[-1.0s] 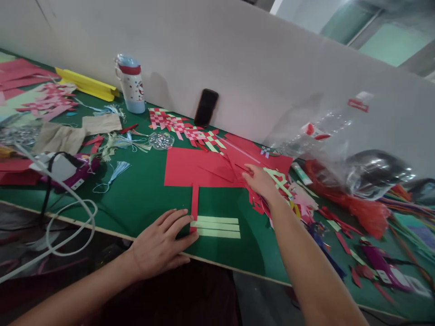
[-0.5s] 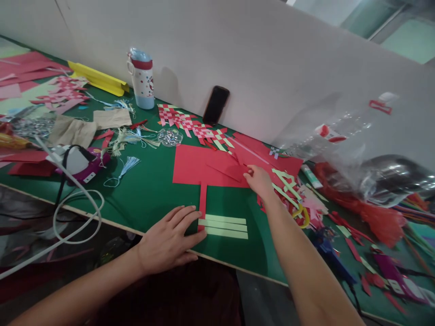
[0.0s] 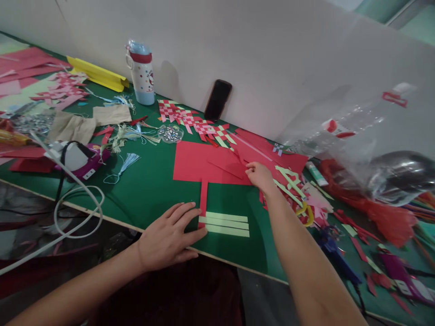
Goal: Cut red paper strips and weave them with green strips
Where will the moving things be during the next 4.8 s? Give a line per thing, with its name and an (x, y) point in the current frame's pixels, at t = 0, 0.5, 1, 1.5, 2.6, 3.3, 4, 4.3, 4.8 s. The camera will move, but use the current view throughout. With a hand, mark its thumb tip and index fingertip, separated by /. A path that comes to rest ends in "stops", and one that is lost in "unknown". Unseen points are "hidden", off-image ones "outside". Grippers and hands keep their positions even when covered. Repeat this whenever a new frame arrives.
loose red paper strip: (242, 161) (242, 162) (246, 164) (252, 180) (238, 196) (250, 190) (258, 194) stops

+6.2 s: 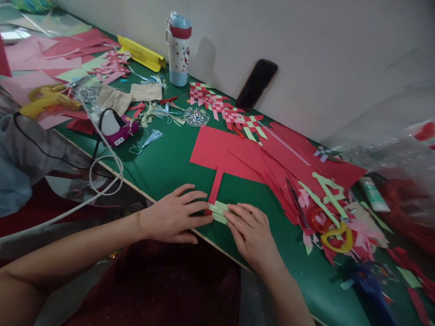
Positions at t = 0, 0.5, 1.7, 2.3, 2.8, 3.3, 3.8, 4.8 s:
folded light green paper strip: (222, 206) (222, 206) (232, 200) (259, 192) (275, 206) stops
light green paper strip: (220, 211) (220, 211) (220, 213) (233, 215) (229, 214) (229, 215) (229, 215) (219, 212)
right hand: (230, 220)/(223, 213) (231, 221)/(223, 213) (223, 213)/(219, 201) (251, 203)/(254, 191) (225, 225)/(220, 212) (223, 227)/(219, 215) (225, 223)/(221, 212) (225, 222)/(221, 208)

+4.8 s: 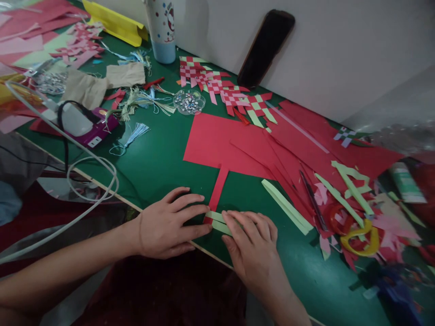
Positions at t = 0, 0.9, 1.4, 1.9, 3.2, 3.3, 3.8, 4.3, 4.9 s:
folded red paper strip: (218, 189) (218, 189) (218, 189) (218, 189) (218, 191) (217, 189) (225, 208) (240, 215) (242, 209)
folded light green paper strip: (287, 206) (287, 206) (287, 206) (284, 204) hidden hidden (238, 199) (251, 197) (249, 196)
light green paper strip: (220, 218) (231, 225) (232, 225) (240, 227) stops
left hand: (195, 246)/(210, 228) (194, 246)/(210, 229) (195, 245)/(211, 230) (204, 250)/(217, 225) (208, 255)/(214, 220) stops
right hand: (227, 232)/(221, 214) (223, 237)/(219, 223) (232, 237)/(226, 224) (301, 216)/(293, 203) (226, 170)/(224, 172) (228, 170)/(226, 171) (247, 213)/(241, 212) (258, 201)/(260, 193) (251, 199)/(254, 200)

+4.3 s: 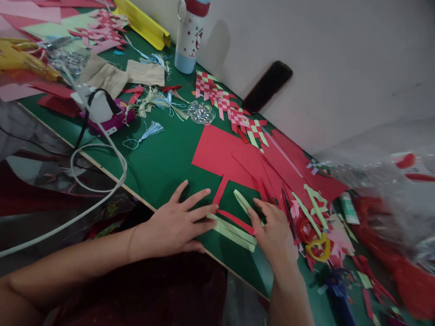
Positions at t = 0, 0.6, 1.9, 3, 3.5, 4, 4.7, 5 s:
folded red paper strip: (235, 220) (236, 214) (231, 212) (222, 214) (227, 206) (234, 226) stops
folded light green paper strip: (245, 205) (244, 204) (243, 219) (228, 210) (242, 199) (240, 177) (235, 175) (231, 170)
right hand: (252, 209)/(253, 202) (247, 207)/(247, 208) (252, 227)/(247, 226) (230, 209)/(223, 208) (252, 206)/(246, 203) (245, 182)/(241, 181) (240, 178)/(233, 172) (231, 182)/(223, 180)

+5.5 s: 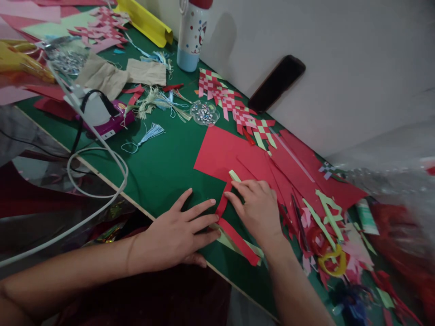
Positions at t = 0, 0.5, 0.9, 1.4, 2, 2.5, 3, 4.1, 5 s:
folded red paper strip: (228, 226) (228, 216) (230, 228) (219, 240) (230, 243) (231, 245) (232, 246) (231, 247) (221, 225)
folded light green paper strip: (237, 179) (237, 179) (237, 179) (237, 179) (246, 188) (236, 234) (238, 240) (235, 238) (240, 210)
right hand: (229, 191)/(232, 184) (236, 205)/(238, 194) (238, 217)/(235, 212) (225, 230)/(218, 233) (249, 195)/(248, 192) (239, 233)/(236, 235) (243, 240)/(238, 242) (232, 234)/(230, 233) (242, 186)/(238, 188)

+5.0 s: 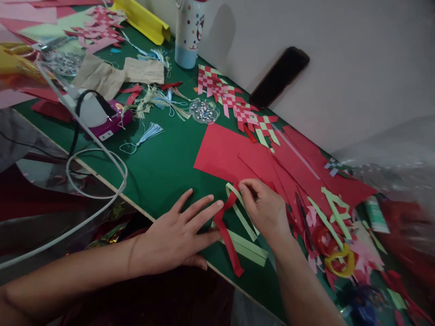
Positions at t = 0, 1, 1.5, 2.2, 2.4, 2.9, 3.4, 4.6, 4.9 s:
folded red paper strip: (222, 225) (222, 226) (225, 231) (229, 236) (231, 229) (230, 213) (229, 206) (231, 219) (227, 213)
folded light green paper strip: (241, 210) (231, 208) (231, 224) (241, 232) (241, 232) (241, 232) (241, 232) (232, 227) (231, 223)
right hand: (242, 185)/(239, 187) (241, 218)/(234, 208) (239, 231)/(232, 222) (246, 258)/(236, 247) (254, 240)/(244, 229) (238, 203)/(230, 187) (240, 190)/(246, 168) (230, 220)/(225, 219) (227, 211)/(226, 215)

